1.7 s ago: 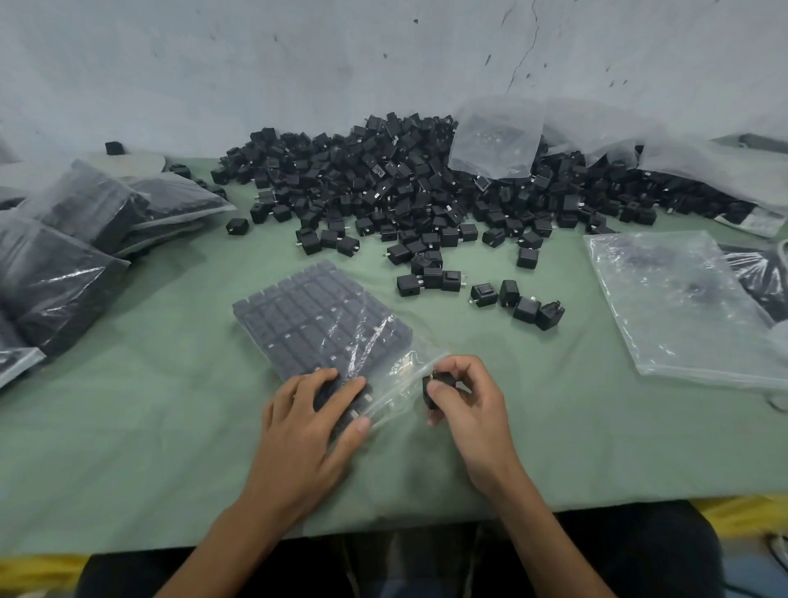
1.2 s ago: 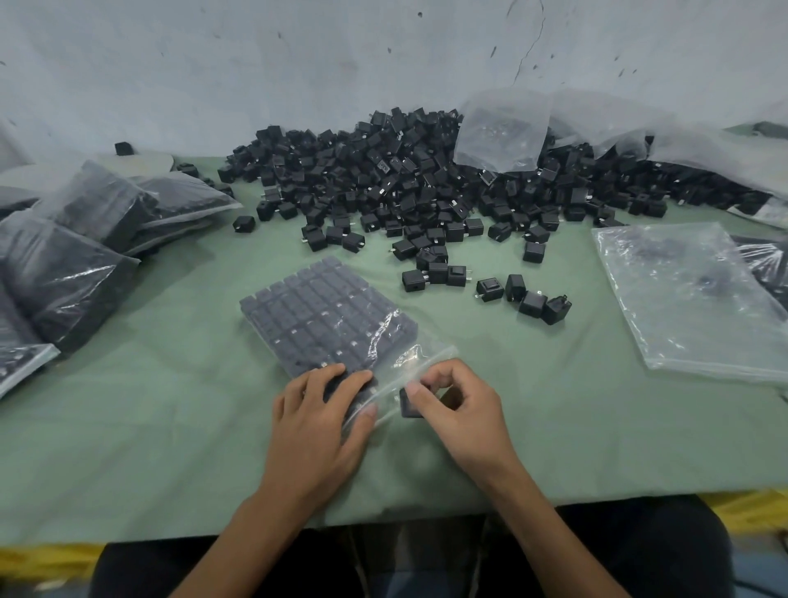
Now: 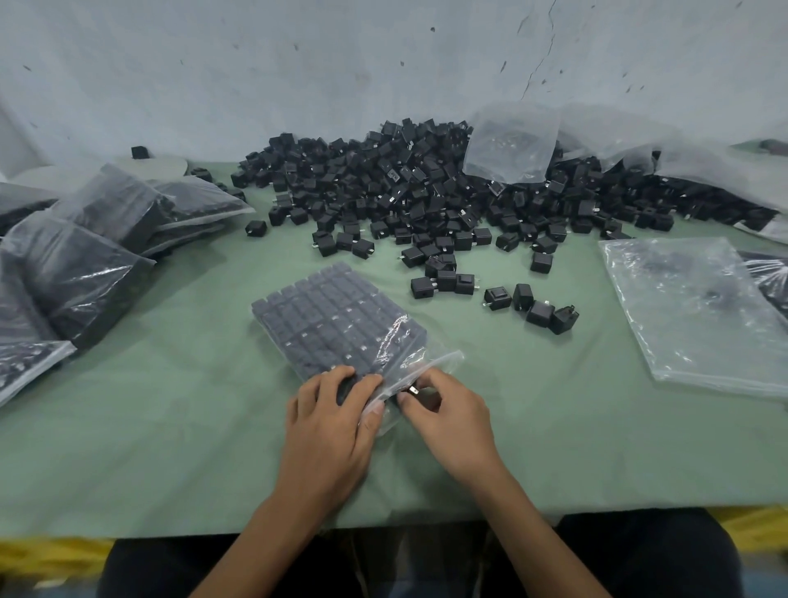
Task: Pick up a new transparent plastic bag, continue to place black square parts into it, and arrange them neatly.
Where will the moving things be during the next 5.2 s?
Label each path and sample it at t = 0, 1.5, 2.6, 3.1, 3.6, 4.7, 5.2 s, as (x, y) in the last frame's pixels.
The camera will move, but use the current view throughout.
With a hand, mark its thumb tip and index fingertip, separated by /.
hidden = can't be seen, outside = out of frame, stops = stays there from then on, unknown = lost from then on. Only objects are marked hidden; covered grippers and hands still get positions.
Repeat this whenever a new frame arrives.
black cube charger plug: (564, 319) (564, 319) (568, 322) (474, 375) (430, 382) hidden hidden
left hand: (372, 404)/(370, 382) (392, 417)/(385, 379) (388, 412)/(385, 377) (390, 409)/(385, 377) (396, 392)/(388, 379) (403, 397)/(399, 363) (402, 394)/(398, 363)
right hand: (400, 397)/(409, 393) (412, 394)/(405, 392) (545, 318)/(560, 313) (460, 395)/(463, 366) (432, 387)/(414, 370) (418, 385)/(409, 353) (526, 325)/(540, 294)

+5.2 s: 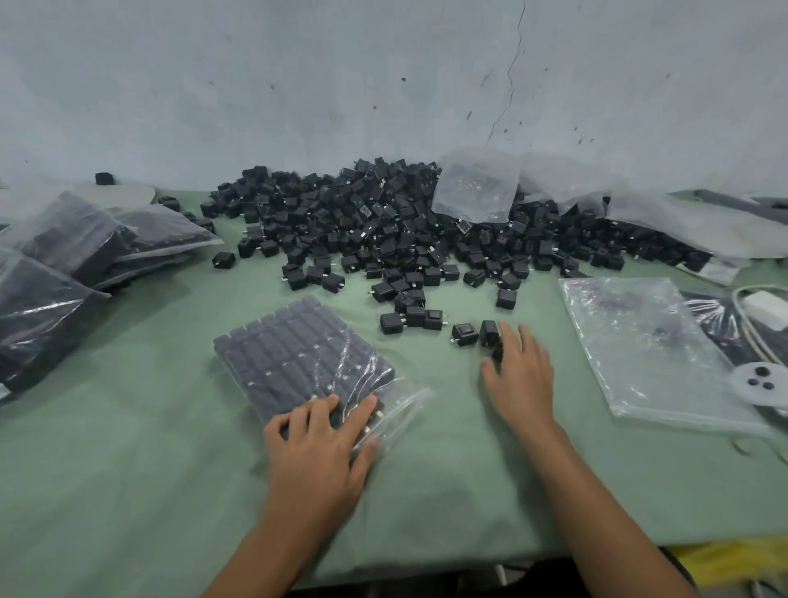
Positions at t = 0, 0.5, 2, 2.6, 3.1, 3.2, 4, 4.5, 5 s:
black cube charger plug: (499, 353) (502, 354) (417, 416) (403, 416) (399, 411) (398, 411) (397, 409) hidden hidden
left hand: (368, 435)/(365, 403) (367, 437)/(364, 402) (381, 411)/(371, 409) (381, 411)/(370, 408) (381, 411)/(371, 407) (381, 411)/(371, 407) (379, 411)/(370, 408) (383, 412)/(373, 400) (387, 418)/(380, 383)
right hand: (491, 361)/(505, 330) (492, 348)/(488, 351) (403, 426)/(414, 404) (408, 422)/(415, 410) (402, 412)/(416, 372) (410, 411)/(431, 391) (410, 407)/(402, 399) (402, 409)/(399, 400) (402, 415)/(402, 398)

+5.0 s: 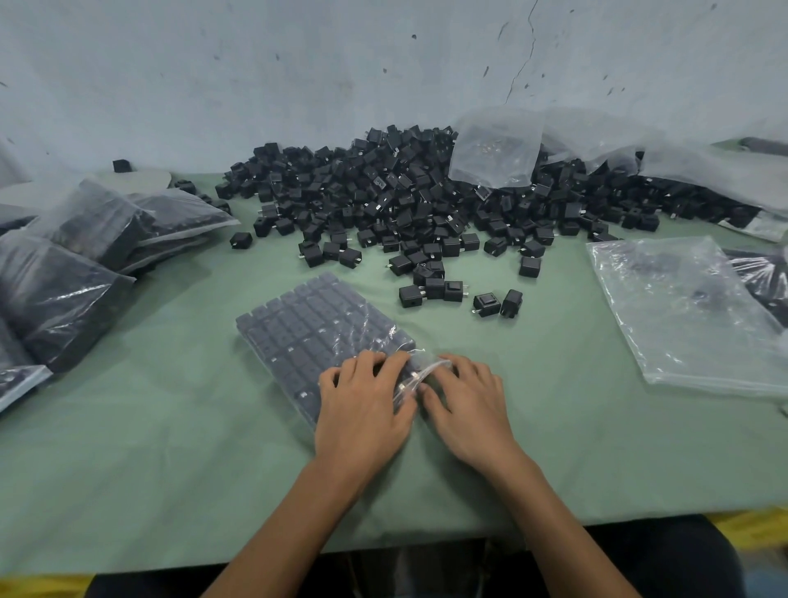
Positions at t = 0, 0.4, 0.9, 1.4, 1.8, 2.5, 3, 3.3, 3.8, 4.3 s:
black cube charger plug: (511, 303) (511, 303) (511, 303) (511, 303) (513, 306) (527, 316) (509, 329) (447, 390) (430, 389) (439, 385)
right hand: (425, 387)/(424, 371) (422, 390)/(421, 376) (430, 386)/(422, 377) (501, 337)/(503, 313) (502, 321)/(518, 297) (519, 319)/(532, 305) (503, 342)/(508, 318) (444, 409)/(446, 382) (423, 404)/(424, 377) (428, 394)/(432, 379)

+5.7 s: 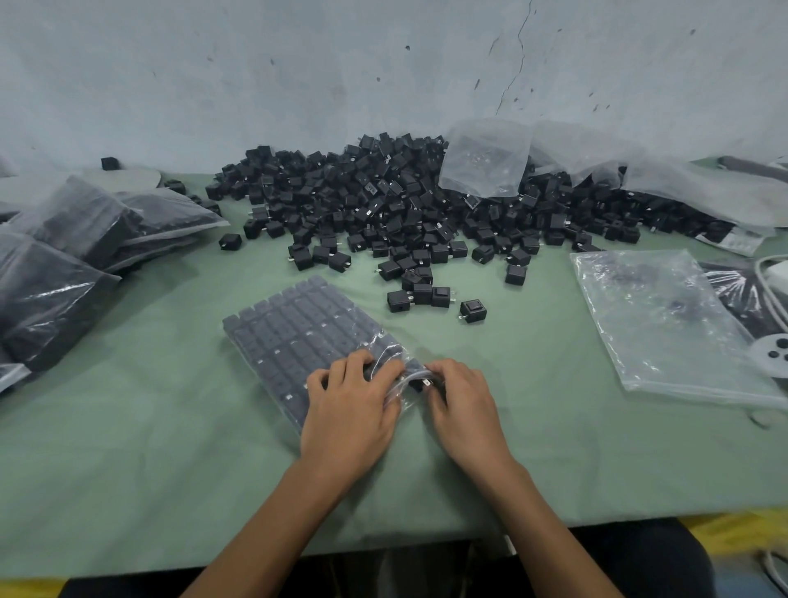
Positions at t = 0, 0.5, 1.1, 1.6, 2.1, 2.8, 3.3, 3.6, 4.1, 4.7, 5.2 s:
left hand: (392, 392)/(395, 366) (391, 391)/(394, 365) (393, 389)/(397, 363) (392, 392)/(396, 363) (393, 391)/(396, 362) (393, 395)/(380, 358) (362, 417)/(339, 364) (367, 411)/(340, 365) (362, 414)/(339, 376) stops
right hand: (431, 387)/(424, 373) (426, 387)/(425, 375) (416, 385)/(427, 381) (422, 374)/(432, 374) (416, 374)/(432, 374) (414, 377)/(431, 374) (409, 384)/(421, 368) (407, 388)/(418, 365) stops

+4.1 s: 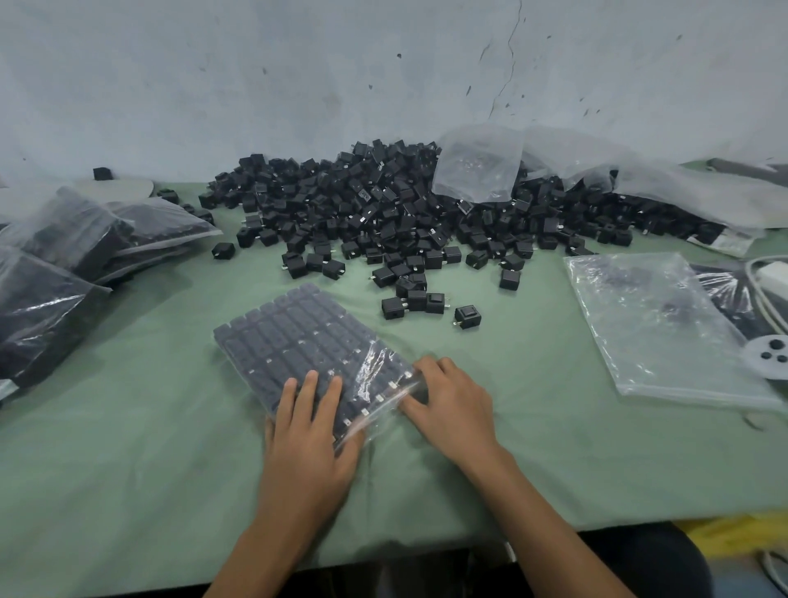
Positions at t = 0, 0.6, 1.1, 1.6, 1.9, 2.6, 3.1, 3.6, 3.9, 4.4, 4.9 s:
black cube charger plug: (467, 317) (467, 317) (467, 317) (467, 317) (466, 316) (462, 343) (480, 354) (408, 451) (378, 412) (366, 402) (366, 406)
left hand: (357, 425)/(334, 385) (356, 429)/(335, 388) (355, 427)/(334, 390) (356, 426)/(335, 388) (362, 423)/(336, 388) (357, 429)/(336, 387) (358, 430)/(340, 392) (359, 417)/(356, 413) (353, 406)/(354, 401) (342, 397)/(346, 395) (342, 399)/(349, 398)
right hand: (399, 393)/(416, 374) (398, 392)/(417, 374) (398, 393)/(415, 376) (443, 340)/(437, 320) (447, 335)/(449, 325) (472, 336)/(453, 327) (480, 340)/(469, 343) (409, 459)/(400, 438) (376, 434)/(380, 398) (360, 411)/(383, 406) (368, 407)/(378, 403)

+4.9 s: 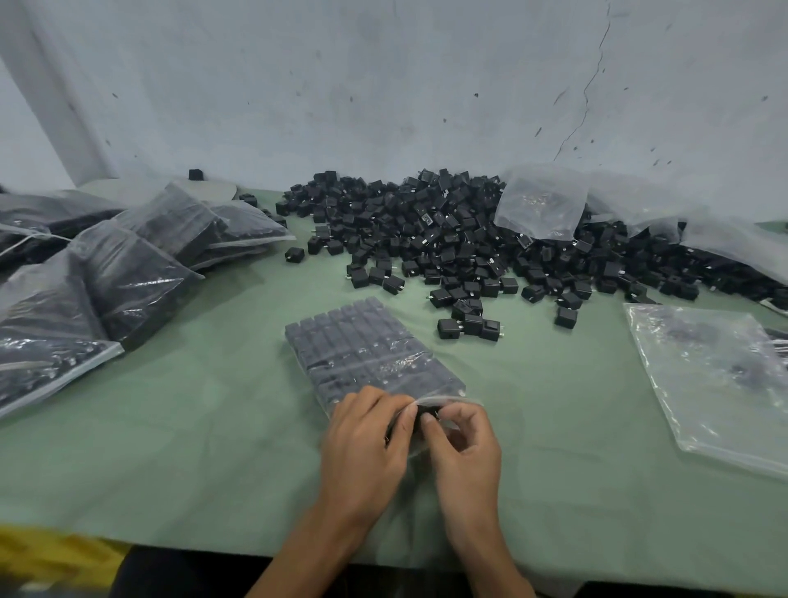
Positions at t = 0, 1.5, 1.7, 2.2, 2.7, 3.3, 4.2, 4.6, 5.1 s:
clear zip bag filled with black chargers: (374, 371) (361, 375) (355, 374) (352, 378) (349, 381) (353, 383) (359, 384) (382, 393) (393, 418)
left hand: (408, 406)/(410, 406) (381, 421)/(387, 422) (378, 420)/(380, 423) (375, 430)/(381, 433) (379, 431)/(379, 438) (355, 471)/(364, 427) (338, 472)/(345, 414) (359, 479)/(371, 419) (342, 540)/(343, 530)
right hand: (425, 418)/(437, 416) (355, 430)/(348, 361) (357, 433)/(351, 400) (354, 429)/(350, 389) (344, 425)/(335, 371) (346, 418)/(339, 370) (369, 522)/(378, 468) (414, 546)/(413, 498) (372, 555)/(353, 575)

